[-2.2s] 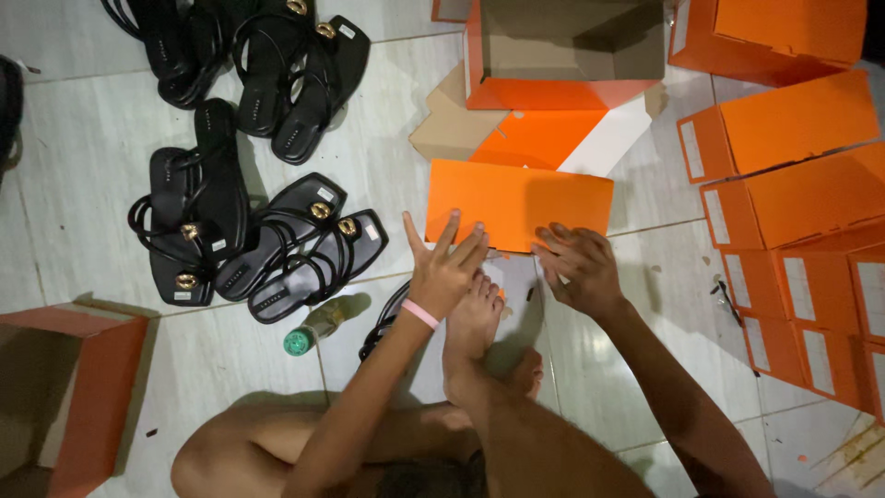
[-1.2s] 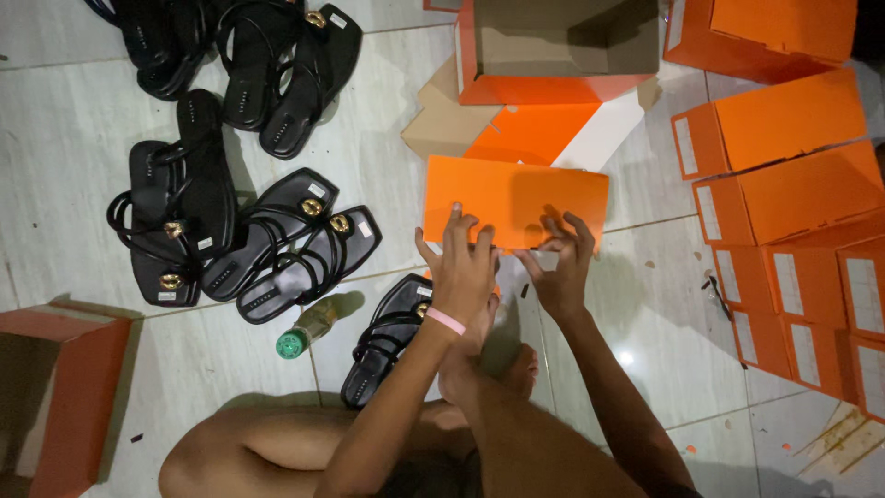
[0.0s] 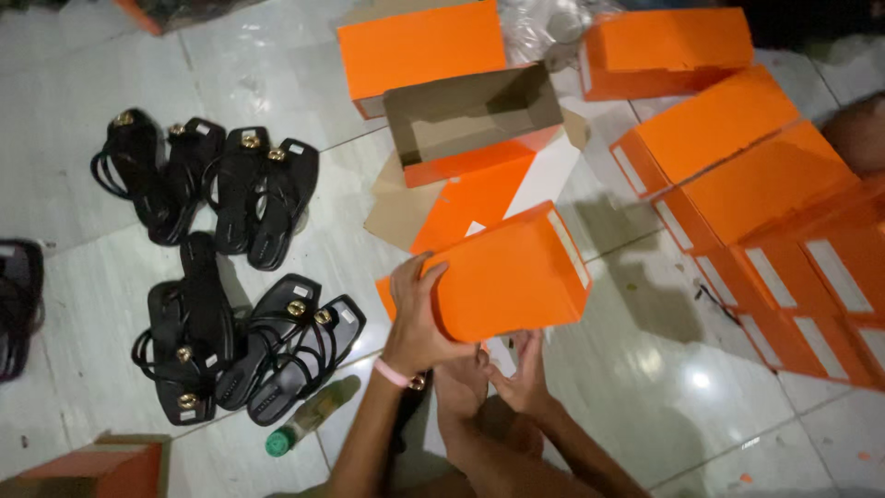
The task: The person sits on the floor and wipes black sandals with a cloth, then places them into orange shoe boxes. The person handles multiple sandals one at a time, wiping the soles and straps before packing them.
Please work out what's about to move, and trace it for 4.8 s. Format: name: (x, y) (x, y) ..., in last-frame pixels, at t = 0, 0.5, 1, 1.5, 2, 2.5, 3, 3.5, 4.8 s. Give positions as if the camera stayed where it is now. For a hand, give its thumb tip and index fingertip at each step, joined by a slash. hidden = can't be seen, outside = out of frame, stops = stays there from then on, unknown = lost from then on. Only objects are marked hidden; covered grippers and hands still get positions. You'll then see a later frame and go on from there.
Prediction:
closed orange shoe box: (495, 277) (505, 283) (611, 175) (774, 149) (756, 125) stops
open orange shoe box: (473, 125) (473, 125) (473, 125) (473, 125) (473, 125) (473, 125) (466, 155) (440, 196) (303, 128)
black sandal with gold ornament: (412, 401) (412, 401) (412, 401) (412, 401) (387, 378) (372, 396) (375, 368) (372, 363) (413, 349)
left hand: (483, 331)/(445, 259) (497, 356)/(427, 293) (475, 384)/(446, 350) (454, 398)/(450, 383) (406, 437)/(374, 412) (372, 439)/(339, 403) (378, 416)/(335, 383) (382, 411)/(338, 380) (423, 398)/(380, 375)
right hand: (479, 359)/(521, 311) (460, 370)/(486, 318) (606, 235)/(634, 203) (663, 197)/(695, 165) (644, 211)/(661, 180) (496, 218)/(513, 176) (463, 185)/(469, 177) (443, 152)/(441, 163) (374, 145)/(349, 133)

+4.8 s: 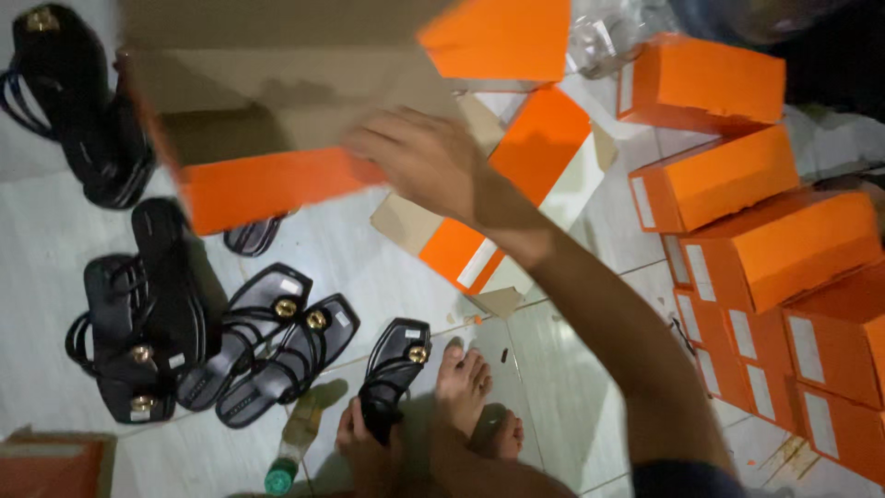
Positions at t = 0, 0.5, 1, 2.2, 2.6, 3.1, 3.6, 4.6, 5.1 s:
open orange shoe box: (283, 118) (184, 16) stops
open orange shoe box: (501, 39) (501, 39) (488, 76) (488, 201) stops
closed orange shoe box: (702, 86) (702, 86) (702, 86) (702, 86) (667, 120) (678, 88) (648, 68) (737, 94) (836, 296)
left hand: (398, 422)/(353, 398) (390, 416)/(340, 400) (397, 418)/(358, 396) (450, 368)/(462, 369) (431, 361)/(448, 368) (437, 360)/(450, 377) (439, 362)/(454, 375) (441, 425)/(453, 421) (419, 421)/(425, 405)
right hand: (386, 162)/(359, 146) (349, 104)/(339, 84) (552, 84)/(564, 85) (636, 105)/(659, 100) (637, 163)/(648, 76) (651, 137)/(656, 59) (645, 125)/(675, 56) (718, 165)/(797, 78) (815, 348)/(810, 279)

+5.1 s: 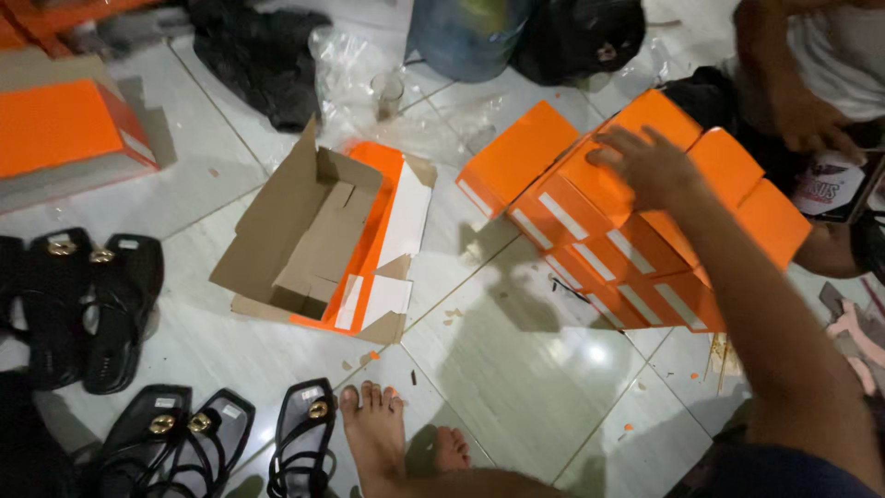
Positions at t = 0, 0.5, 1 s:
left hand: (357, 418)/(364, 405) (364, 476)/(336, 467) outside
right hand: (627, 210)/(589, 157) (532, 228)/(525, 201) (456, 268)/(451, 246)

